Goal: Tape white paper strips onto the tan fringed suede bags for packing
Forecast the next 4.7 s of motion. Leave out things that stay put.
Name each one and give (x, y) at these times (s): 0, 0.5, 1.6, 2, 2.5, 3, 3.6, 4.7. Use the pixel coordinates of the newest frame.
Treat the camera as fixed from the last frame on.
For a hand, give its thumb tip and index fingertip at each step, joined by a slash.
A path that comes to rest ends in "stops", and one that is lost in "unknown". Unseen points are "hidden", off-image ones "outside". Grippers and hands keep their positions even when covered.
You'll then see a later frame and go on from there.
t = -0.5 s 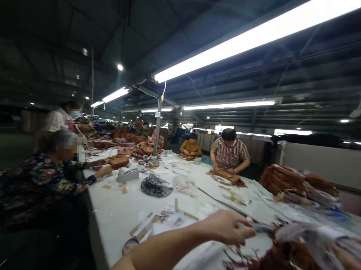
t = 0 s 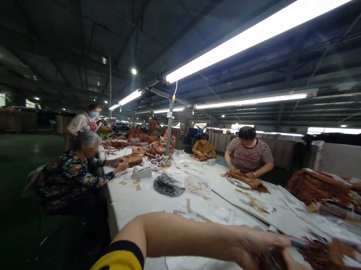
tan fringed suede bag: (316, 259) outside outside outside outside outside outside outside
left hand: (295, 243)/(285, 256) (294, 244)/(302, 247) outside outside outside (264, 262)/(260, 250) outside outside

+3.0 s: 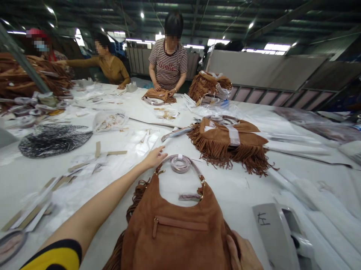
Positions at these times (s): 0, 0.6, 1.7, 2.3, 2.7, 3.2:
tan fringed suede bag: (175, 239) (172, 251) (170, 243) (169, 259) (173, 235) (160, 211)
left hand: (166, 155)/(165, 147) (110, 268)/(110, 235) (97, 253)/(110, 240) outside/(129, 254) (155, 232)/(155, 217) (149, 221)/(155, 211)

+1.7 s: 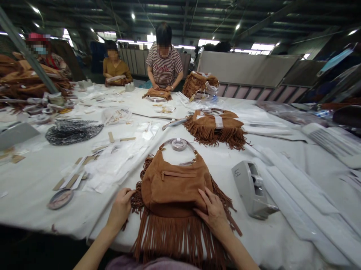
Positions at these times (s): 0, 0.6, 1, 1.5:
tan fringed suede bag: (177, 187) (178, 187) (178, 182) (168, 171)
left hand: (128, 197)/(135, 191) (151, 192)/(154, 186) (167, 180)/(166, 173) (162, 174)/(165, 170)
right hand: (197, 207)/(200, 190) (206, 204)/(206, 189) (192, 161)/(189, 157) (181, 158)/(179, 155)

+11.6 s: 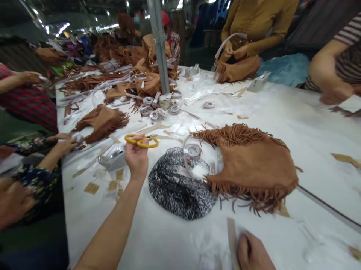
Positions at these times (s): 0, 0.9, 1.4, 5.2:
yellow-handled scissors: (141, 141) outside outside hidden
left hand: (147, 139)/(143, 136) outside outside outside
right hand: (241, 236)/(241, 230) outside outside/(140, 266) unknown

